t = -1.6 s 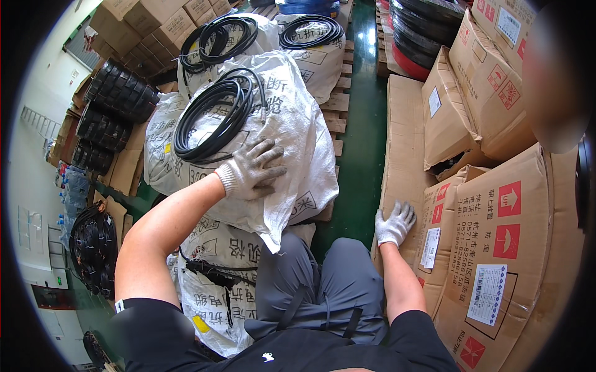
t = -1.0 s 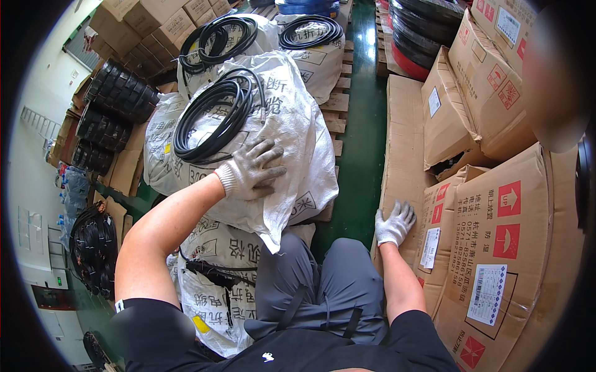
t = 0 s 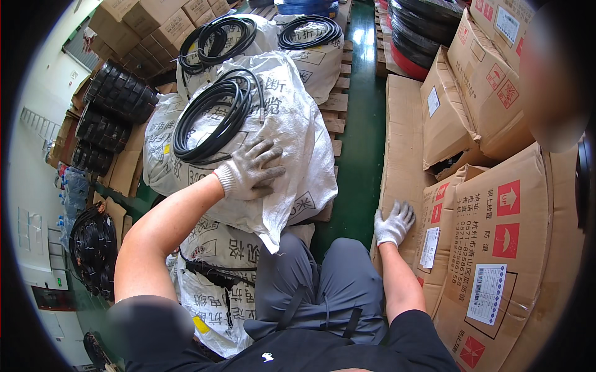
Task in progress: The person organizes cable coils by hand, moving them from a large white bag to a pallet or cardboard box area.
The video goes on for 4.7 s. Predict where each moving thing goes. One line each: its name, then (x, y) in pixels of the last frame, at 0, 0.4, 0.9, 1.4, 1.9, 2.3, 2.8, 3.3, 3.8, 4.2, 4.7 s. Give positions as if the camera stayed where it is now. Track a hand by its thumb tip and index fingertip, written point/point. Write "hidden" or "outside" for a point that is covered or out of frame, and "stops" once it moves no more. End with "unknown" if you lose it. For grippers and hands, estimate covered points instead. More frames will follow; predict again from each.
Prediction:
right hand: (379, 211)/(397, 202) (380, 214)/(398, 205) (389, 208)/(408, 198) (388, 211)/(407, 200) (383, 215)/(399, 205) (380, 215)/(400, 203) (365, 228)/(377, 219) (352, 242)/(364, 233) (336, 227)/(346, 214) (328, 226)/(338, 213) (333, 225)/(343, 209)

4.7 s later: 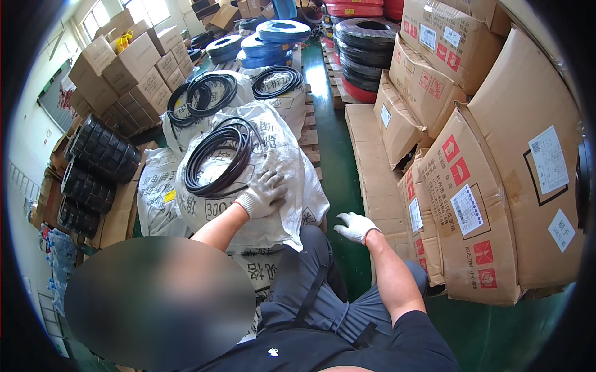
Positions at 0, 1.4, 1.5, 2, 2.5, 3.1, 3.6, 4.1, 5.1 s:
long loose black cable: hidden (343, 152) (342, 143) (341, 145) (341, 146) (349, 127) (351, 171) (359, 167) (366, 138)
left hand: (281, 203)/(285, 187) (345, 174)/(341, 180) (353, 174)/(350, 180) (362, 219)/(358, 208) (351, 194)/(349, 209) (334, 108)/(348, 114) (352, 221)/(357, 228) (369, 224)/(374, 231) (380, 175)/(388, 181)
right hand: (335, 227)/(339, 215) (373, 213)/(382, 202) (374, 212)/(383, 201) (366, 169)/(361, 173) (372, 193)/(367, 187) (382, 202)/(387, 193) (369, 213)/(376, 199) stops

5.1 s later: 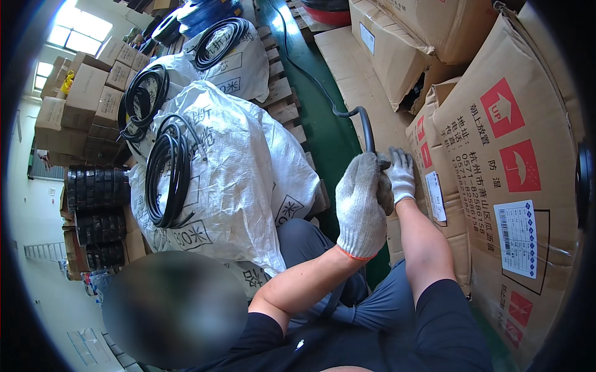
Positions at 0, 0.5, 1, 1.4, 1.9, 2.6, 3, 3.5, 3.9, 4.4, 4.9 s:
long loose black cable: (326, 95) (324, 84) (329, 129) (332, 136) (310, 114) (334, 123) (336, 129) (342, 132) (342, 134) (331, 100) (328, 87)
left hand: (364, 157)/(381, 162) (342, 154)/(355, 160) (357, 185)/(356, 190) (356, 206)/(354, 210) (352, 173)/(348, 174) (344, 151)/(337, 147) (347, 154)/(338, 150) (351, 157)/(342, 156) (350, 155)/(340, 157) (351, 158)/(340, 159) (355, 157)/(344, 159)

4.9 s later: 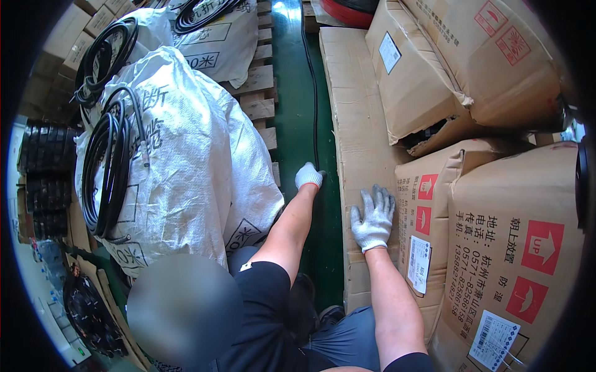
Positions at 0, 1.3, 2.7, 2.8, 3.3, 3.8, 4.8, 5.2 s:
long loose black cable: (315, 88) (310, 89) (314, 92) (318, 93) (311, 68) stops
left hand: (323, 173)/(311, 171) (324, 172)/(312, 171) (323, 172)/(311, 171) (324, 173)/(312, 173) (317, 154)/(312, 159) (323, 139)/(327, 147) (322, 162)/(319, 167) (323, 162)/(321, 167)

